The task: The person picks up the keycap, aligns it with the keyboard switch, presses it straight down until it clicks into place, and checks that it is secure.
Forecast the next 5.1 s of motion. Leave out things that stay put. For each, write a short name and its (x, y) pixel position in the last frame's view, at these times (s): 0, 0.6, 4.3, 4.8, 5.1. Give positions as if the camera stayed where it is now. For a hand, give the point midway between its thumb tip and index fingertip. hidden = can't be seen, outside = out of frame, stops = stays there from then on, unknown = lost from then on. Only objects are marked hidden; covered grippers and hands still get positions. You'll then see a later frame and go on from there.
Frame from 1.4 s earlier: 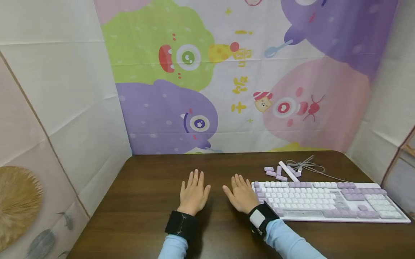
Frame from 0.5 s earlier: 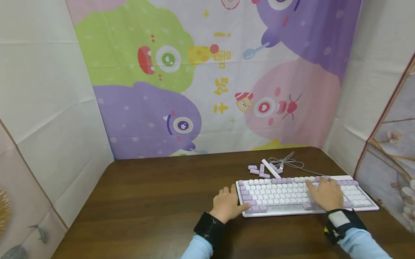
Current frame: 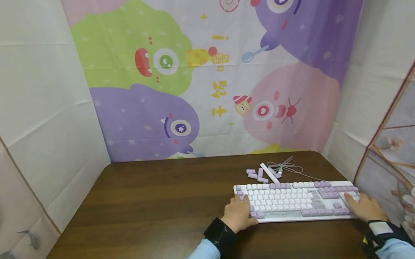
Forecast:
white and purple keyboard: (300, 201) (299, 201) (225, 233) stops
left hand: (247, 204) (244, 205) (165, 246) (166, 245) unknown
right hand: (346, 192) (347, 196) (280, 232) (283, 233) unknown

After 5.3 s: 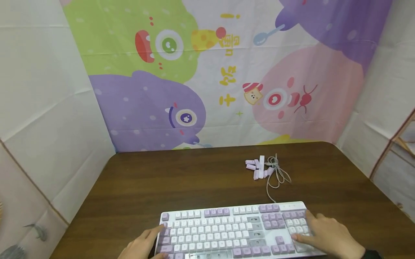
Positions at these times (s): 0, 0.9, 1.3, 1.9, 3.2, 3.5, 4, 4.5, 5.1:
long white spacebar keycap: (261, 167) (261, 167) (261, 165) (254, 177) (213, 239) (209, 242) (206, 249) stops
right hand: (291, 217) (256, 172) (255, 170) (260, 170) (224, 231) (220, 233) (217, 244) (210, 253) (210, 255)

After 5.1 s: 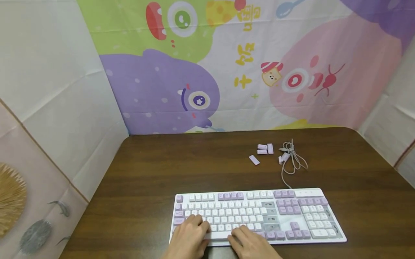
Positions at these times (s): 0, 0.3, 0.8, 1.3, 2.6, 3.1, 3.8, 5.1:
left hand: (205, 230) (207, 229) (207, 232) (209, 231) (218, 232) (220, 232) (221, 233) (212, 228)
right hand: (225, 239) (226, 237) (231, 231) (232, 231) (224, 235) (223, 237) (223, 239) (228, 237)

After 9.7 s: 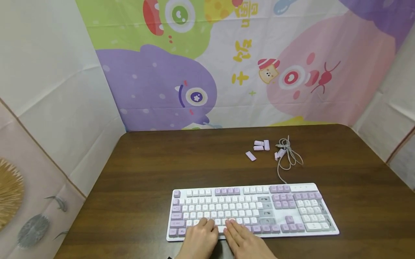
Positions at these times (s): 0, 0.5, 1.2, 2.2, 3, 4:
right hand: (221, 240) (224, 238) (226, 236) (229, 235) (223, 240) (223, 234)

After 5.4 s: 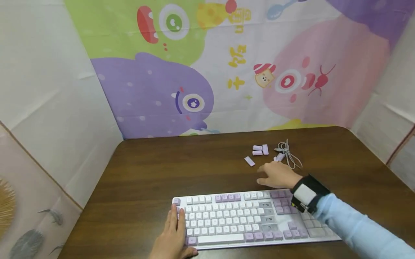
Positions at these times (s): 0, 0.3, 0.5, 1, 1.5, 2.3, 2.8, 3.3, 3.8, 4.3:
wide purple keycap: (250, 161) (250, 161) (250, 161) (250, 164) (259, 169) (268, 209) (269, 216) stops
left hand: (189, 226) (186, 218) (188, 220) (190, 220) (186, 215) (191, 225) (243, 209) (257, 210) stops
right hand: (252, 174) (247, 162) (242, 161) (247, 163) (256, 171) (265, 204) (266, 210) (268, 211) (268, 213) (270, 215)

